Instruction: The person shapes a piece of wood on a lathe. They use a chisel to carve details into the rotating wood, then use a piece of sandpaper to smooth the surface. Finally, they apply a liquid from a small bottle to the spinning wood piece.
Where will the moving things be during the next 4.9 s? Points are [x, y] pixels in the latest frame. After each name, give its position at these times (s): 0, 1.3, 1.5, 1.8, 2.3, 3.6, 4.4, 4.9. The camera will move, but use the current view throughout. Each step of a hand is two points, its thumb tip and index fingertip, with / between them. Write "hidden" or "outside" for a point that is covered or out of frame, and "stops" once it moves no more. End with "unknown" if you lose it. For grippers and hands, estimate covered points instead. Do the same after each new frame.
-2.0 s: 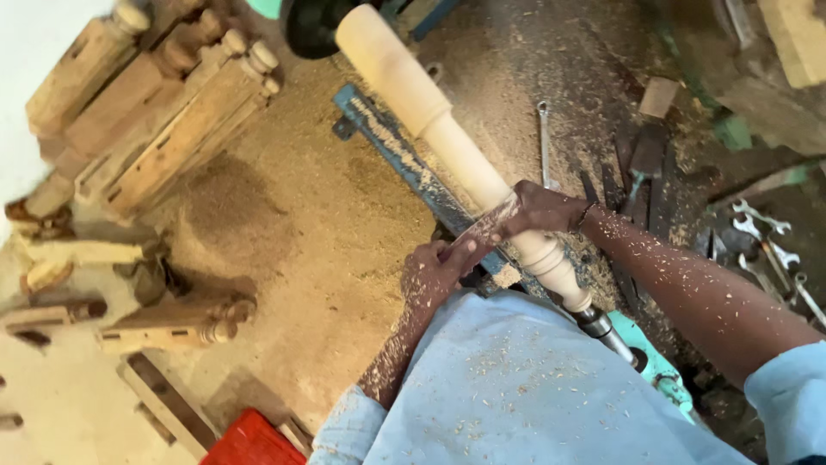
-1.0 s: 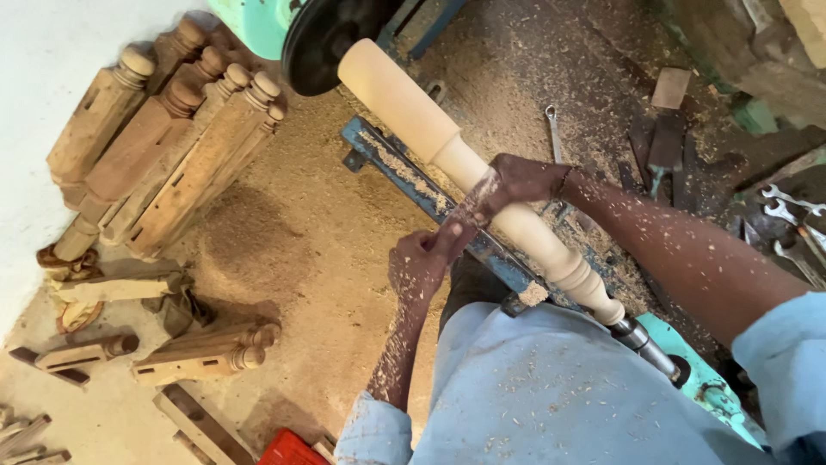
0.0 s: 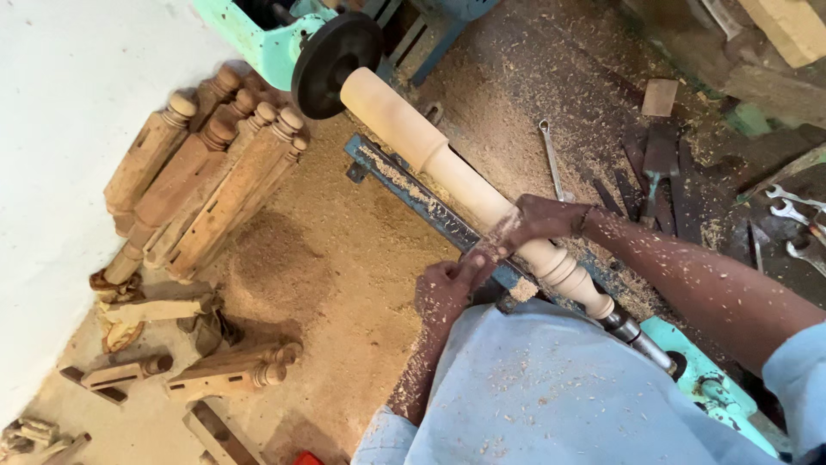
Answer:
wide maroon sandpaper strip: [493, 242] [632, 182] [635, 166] [641, 168] [530, 156] [469, 123] [462, 103] [468, 121]
left hand: [479, 261]/[470, 286] [517, 185]/[495, 189] [532, 211]/[518, 205] [574, 232]/[562, 210] [519, 179]/[495, 179] [453, 144]/[455, 162] [438, 128]/[443, 135] [452, 147]/[455, 168]
right hand: [503, 256]/[501, 240] [651, 196]/[648, 174] [656, 179]/[647, 158] [662, 178]/[654, 156] [531, 168]/[547, 112] [477, 127]/[486, 117] [475, 123]/[493, 101] [483, 141]/[498, 124]

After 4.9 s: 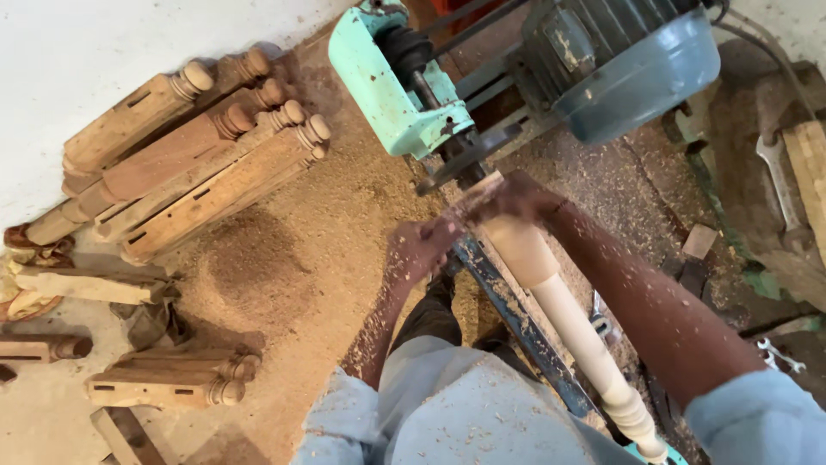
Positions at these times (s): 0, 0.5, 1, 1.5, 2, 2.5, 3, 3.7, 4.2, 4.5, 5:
wide maroon sandpaper strip: [470, 203] [472, 211] [477, 221] [466, 211] [442, 167] [443, 180] [447, 196] [434, 184] [415, 157] [415, 145] [411, 149]
left hand: [453, 228]/[449, 246] [458, 232]/[456, 248] [462, 237]/[450, 265] [452, 230]/[442, 259] [427, 187]/[422, 216] [430, 197]/[423, 222] [429, 214]/[416, 238] [412, 208]/[407, 234] [392, 181]/[390, 201] [398, 166]/[396, 193] [392, 156]/[388, 168]
right hand: [479, 224]/[492, 208] [483, 225]/[494, 215] [489, 224]/[499, 224] [476, 218]/[486, 214] [455, 177]/[454, 173] [461, 191]/[449, 187] [456, 210]/[462, 207] [439, 194]/[446, 181] [426, 171]/[435, 153] [424, 160]/[430, 144] [430, 169]/[433, 156]

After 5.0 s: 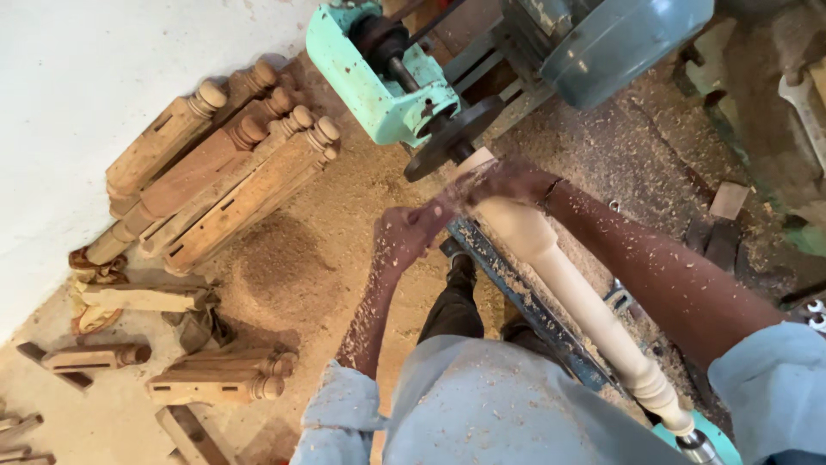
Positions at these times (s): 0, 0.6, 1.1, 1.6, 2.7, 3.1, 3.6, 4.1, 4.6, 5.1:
wide maroon sandpaper strip: [460, 194] [460, 200] [464, 214] [452, 213] [435, 193] [440, 204] [460, 213] [464, 199] [453, 184] [450, 193]
left hand: [441, 207]/[437, 215] [438, 222]/[436, 245] [443, 236]/[433, 261] [427, 234]/[430, 243] [407, 222]/[408, 248] [409, 228]/[408, 251] [422, 235]/[420, 247] [434, 225]/[434, 248] [434, 209]/[430, 235] [428, 204]/[430, 221]
right hand: [480, 211]/[483, 195] [473, 209]/[476, 203] [471, 221]/[485, 223] [459, 225]/[464, 220] [453, 199]/[461, 203] [455, 209]/[464, 211] [475, 225]/[489, 193] [477, 200]/[475, 191] [479, 190]/[475, 178] [487, 209]/[478, 194]

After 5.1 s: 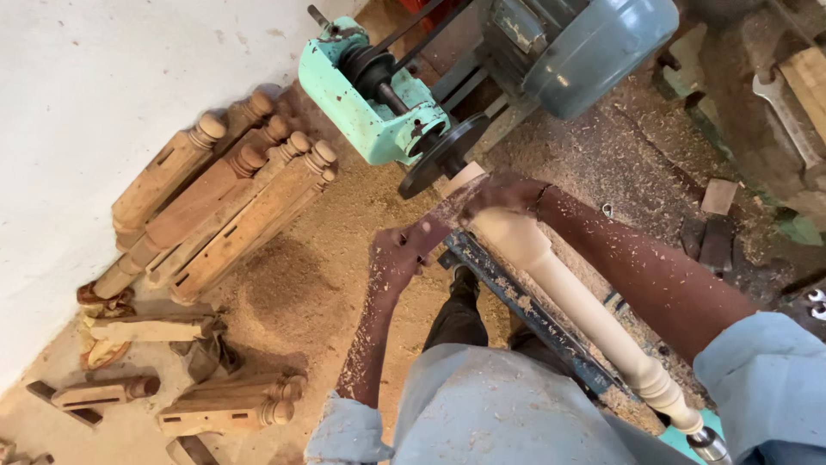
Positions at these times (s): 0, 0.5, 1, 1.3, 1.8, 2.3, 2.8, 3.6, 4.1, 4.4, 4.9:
wide maroon sandpaper strip: [448, 213] [458, 220] [462, 222] [461, 231] [564, 220] [504, 307] [449, 302] [528, 99] stops
left hand: [427, 223]/[431, 239] [436, 244]/[439, 269] [436, 245]/[440, 260] [441, 246]/[438, 277] [455, 197]/[454, 174] [429, 216]/[424, 210] [440, 212]/[421, 214] [461, 186]/[451, 187] [467, 164]/[451, 168] [487, 168]/[473, 173] [504, 148]/[495, 156]
right hand: [484, 226]/[474, 213] [481, 229]/[471, 210] [485, 237]/[475, 212] [495, 245]/[482, 218] [593, 238]/[587, 194] [508, 310]/[539, 248] [438, 294]/[492, 227] [600, 307]/[610, 297] [605, 298]/[609, 295] [608, 300]/[612, 302] [629, 249]/[627, 250]

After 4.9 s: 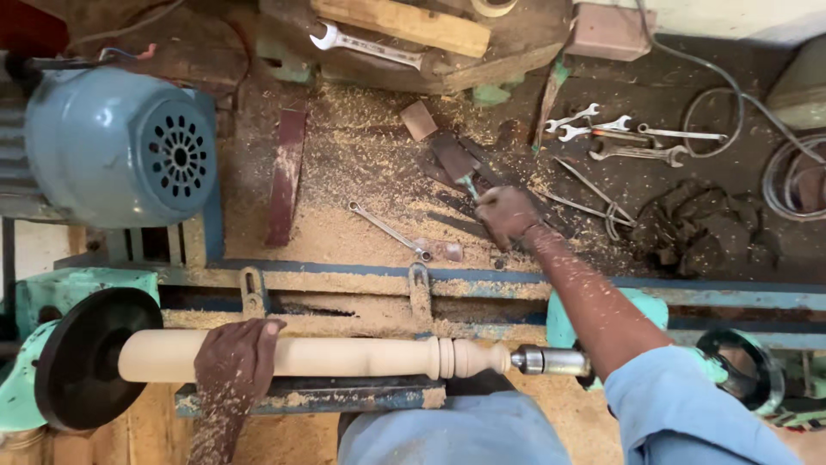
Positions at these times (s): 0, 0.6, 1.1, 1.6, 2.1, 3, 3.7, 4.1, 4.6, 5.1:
narrow worn sandpaper strip with green backing: [550, 101] [560, 89] [472, 163] [414, 275] [393, 315] [392, 293] [408, 299] [401, 286] [394, 292] [383, 279]
left hand: [271, 322]/[277, 323] [254, 297]/[259, 288] [359, 294]/[357, 275] [354, 423]/[351, 397] [310, 438]/[345, 433] [332, 431]/[351, 407] [344, 444]/[351, 418] [337, 443]/[330, 408] [356, 402]/[359, 392] [356, 367]/[364, 366]
right hand: [478, 211]/[480, 208] [531, 141]/[535, 129] [467, 252]/[465, 234] [368, 366]/[375, 363] [353, 378]/[349, 356] [355, 364]/[344, 349] [381, 393]/[373, 364] [370, 357]/[379, 338] [366, 354]/[368, 337] [356, 323]/[362, 314]

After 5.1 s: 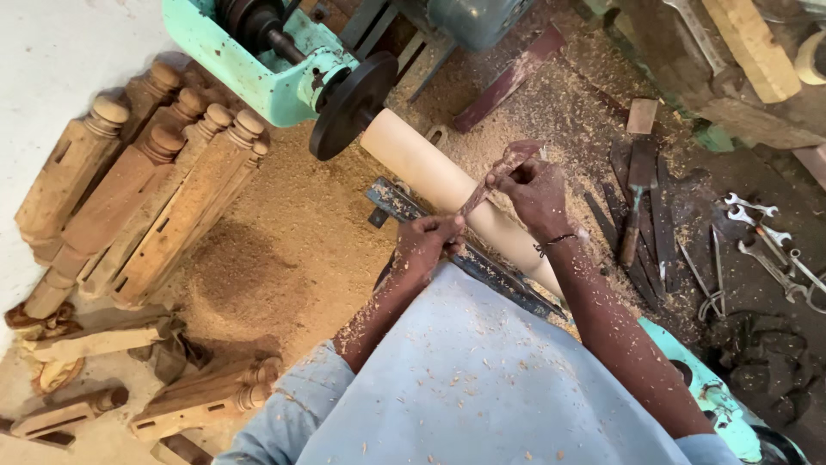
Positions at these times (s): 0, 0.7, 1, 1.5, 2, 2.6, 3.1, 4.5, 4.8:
narrow worn sandpaper strip with green backing: [489, 185] [484, 188] [482, 184] [487, 194] [480, 186] [480, 194] [459, 180] [474, 187] [475, 190]
left hand: [458, 220]/[459, 226] [458, 220]/[458, 228] [456, 217]/[457, 229] [462, 223]/[461, 235] [456, 217]/[457, 225] [458, 222]/[458, 234] [438, 210]/[440, 215] [454, 220]/[454, 231] [455, 220]/[454, 232]
right hand: [491, 180]/[499, 178] [487, 182]/[495, 180] [485, 181]/[488, 179] [493, 188]/[495, 184] [485, 180]/[494, 173] [488, 181]/[496, 175] [469, 170]/[478, 166] [481, 173]/[492, 163] [485, 175]/[492, 168]

